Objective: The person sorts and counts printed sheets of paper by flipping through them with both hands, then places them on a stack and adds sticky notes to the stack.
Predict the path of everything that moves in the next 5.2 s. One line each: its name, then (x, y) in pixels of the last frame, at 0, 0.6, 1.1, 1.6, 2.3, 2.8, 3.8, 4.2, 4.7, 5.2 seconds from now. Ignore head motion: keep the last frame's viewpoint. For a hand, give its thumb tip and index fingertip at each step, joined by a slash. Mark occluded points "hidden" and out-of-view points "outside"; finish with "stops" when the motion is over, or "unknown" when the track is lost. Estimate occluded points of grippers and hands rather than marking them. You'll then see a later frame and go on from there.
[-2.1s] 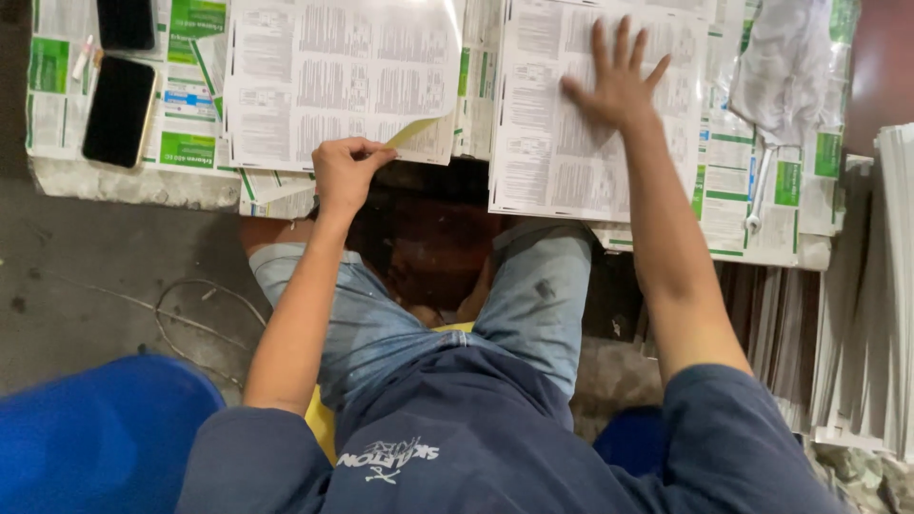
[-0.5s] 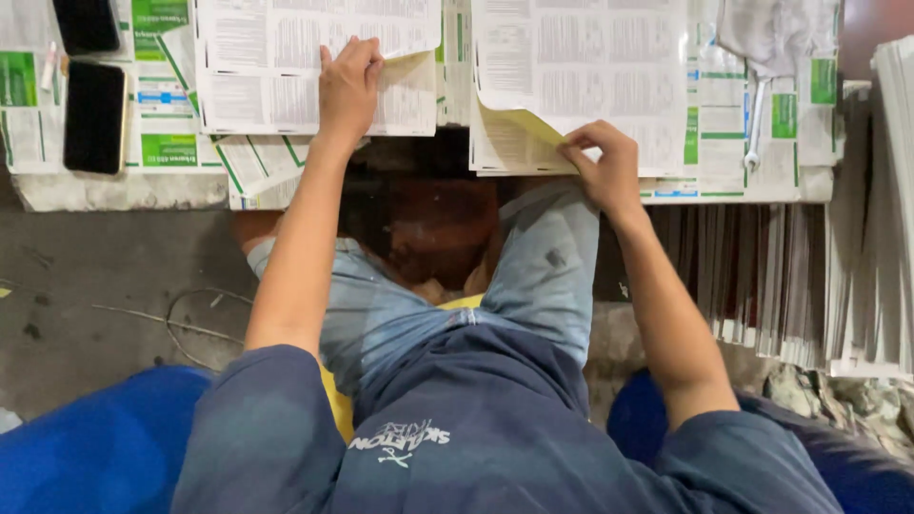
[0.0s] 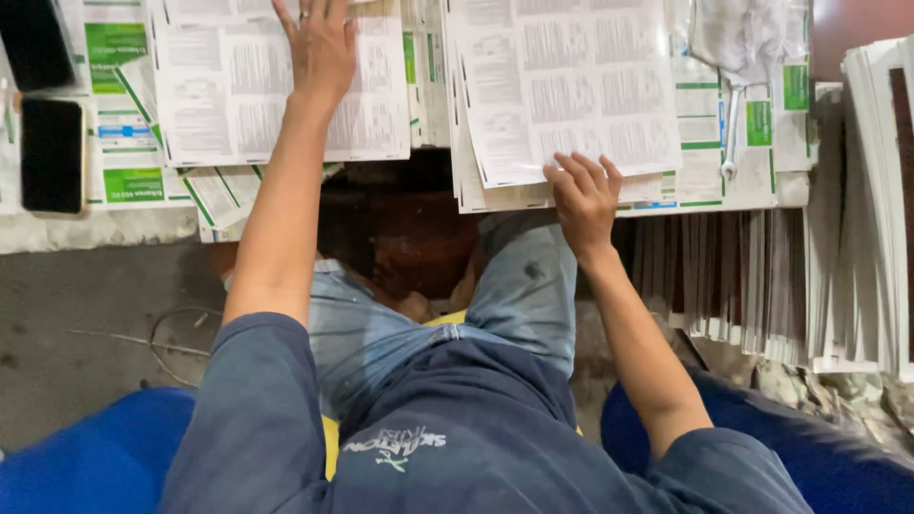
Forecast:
printed paper sheet: (271, 89) (274, 79) (264, 88) (250, 113) (225, 101) (257, 140) (245, 150) (274, 88) (269, 8) outside
printed paper sheet: (564, 83) (552, 20) outside hidden hidden hidden hidden hidden hidden hidden
printed paper sheet: hidden (533, 118) (533, 118) (533, 146) (520, 116) (549, 137) (565, 148) (560, 128) (561, 86) (546, 50)
left hand: (352, 24)/outside (368, 161)/(367, 128) (353, 145)/(355, 138) (362, 129)/(335, 104) (365, 171)/(338, 115) (345, 183)/(348, 167) (325, 158)/(322, 132) (335, 122)/(326, 98) (329, 39)/(322, 18) outside
right hand: (554, 178)/(548, 167) (518, 90)/(527, 42) (508, 62)/outside (544, 210)/(525, 178) (555, 171)/(548, 157) (534, 193)/(528, 163) (534, 194)/(531, 165) (531, 192)/(529, 161) (528, 188)/(529, 151) (513, 196)/(529, 143)

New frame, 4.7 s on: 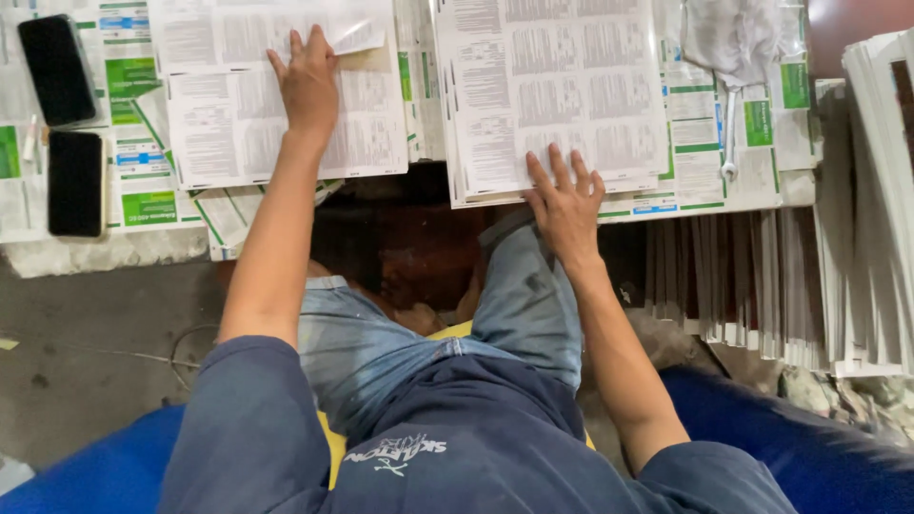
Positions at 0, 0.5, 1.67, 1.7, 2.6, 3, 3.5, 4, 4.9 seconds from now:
printed paper sheet: (269, 29) (272, 4) hidden hidden hidden hidden hidden hidden hidden
printed paper sheet: (271, 126) (271, 126) (307, 87) (307, 89) (271, 139) (271, 96) (229, 89) (202, 58) (229, 10)
printed paper sheet: (551, 89) (542, 75) (557, 8) (556, 9) hidden hidden hidden hidden hidden
printed paper sheet: hidden hidden (554, 116) (554, 116) (557, 130) (555, 102) (544, 64) (543, 57) (538, 63)
left hand: (331, 57)/(324, 36) outside (385, 151)/(379, 149) (384, 150)/(379, 147) (371, 156)/(350, 151) (361, 165)/(354, 156) (341, 159)/(345, 150) (291, 69)/(293, 60) (317, 8)/(327, 9)
right hand: (531, 194)/(530, 157) (516, 202)/(530, 149) (523, 46)/outside (523, 42)/outside (521, 208)/(510, 193) (516, 209)/(519, 206) (504, 186)/(494, 167) (501, 190)/(490, 156) (500, 186)/(490, 154)

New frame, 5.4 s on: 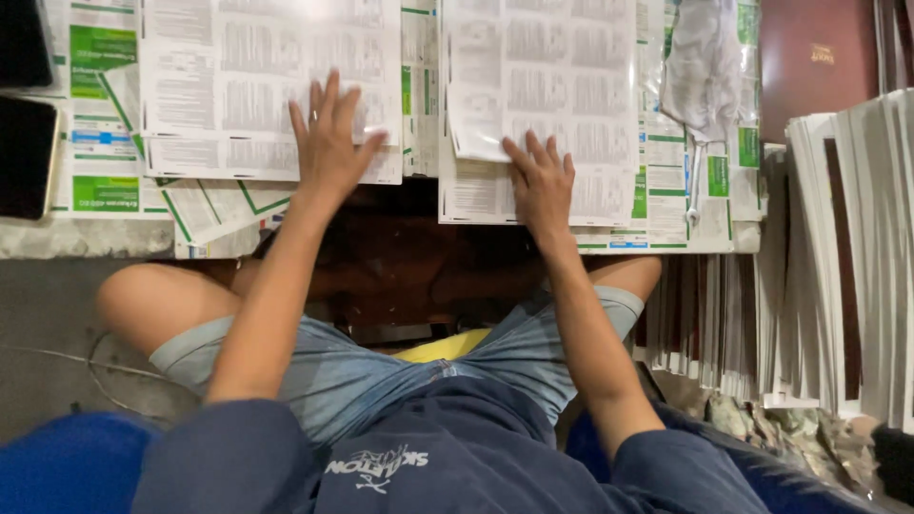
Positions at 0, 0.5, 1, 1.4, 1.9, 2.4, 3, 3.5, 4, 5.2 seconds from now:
printed paper sheet: (271, 60) (130, 82) (141, 59) (165, 152) (174, 254) (31, 513) (215, 54) outside hidden hidden
printed paper sheet: (543, 74) (550, 32) outside hidden hidden hidden hidden hidden hidden hidden
printed paper sheet: (500, 193) (500, 193) (500, 193) (516, 157) (509, 236) (510, 274) (527, 110) (541, 13) (573, 56) (647, 193)
left hand: (386, 136)/(356, 91) (361, 143)/(363, 127) (340, 151)/(348, 136) (340, 150)/(336, 134) (332, 151)/(333, 149) (280, 149)/(286, 140) (342, 80)/(344, 75) outside unknown
right hand: (511, 166)/(506, 138) (506, 110)/(528, 64) (496, 59)/(526, 5) (482, 230)/(485, 177) (503, 221)/(495, 208) (528, 183)/(532, 183) (510, 205)/(527, 163) (507, 181)/(526, 133) (520, 173)/(540, 122) (532, 212)/(558, 156)

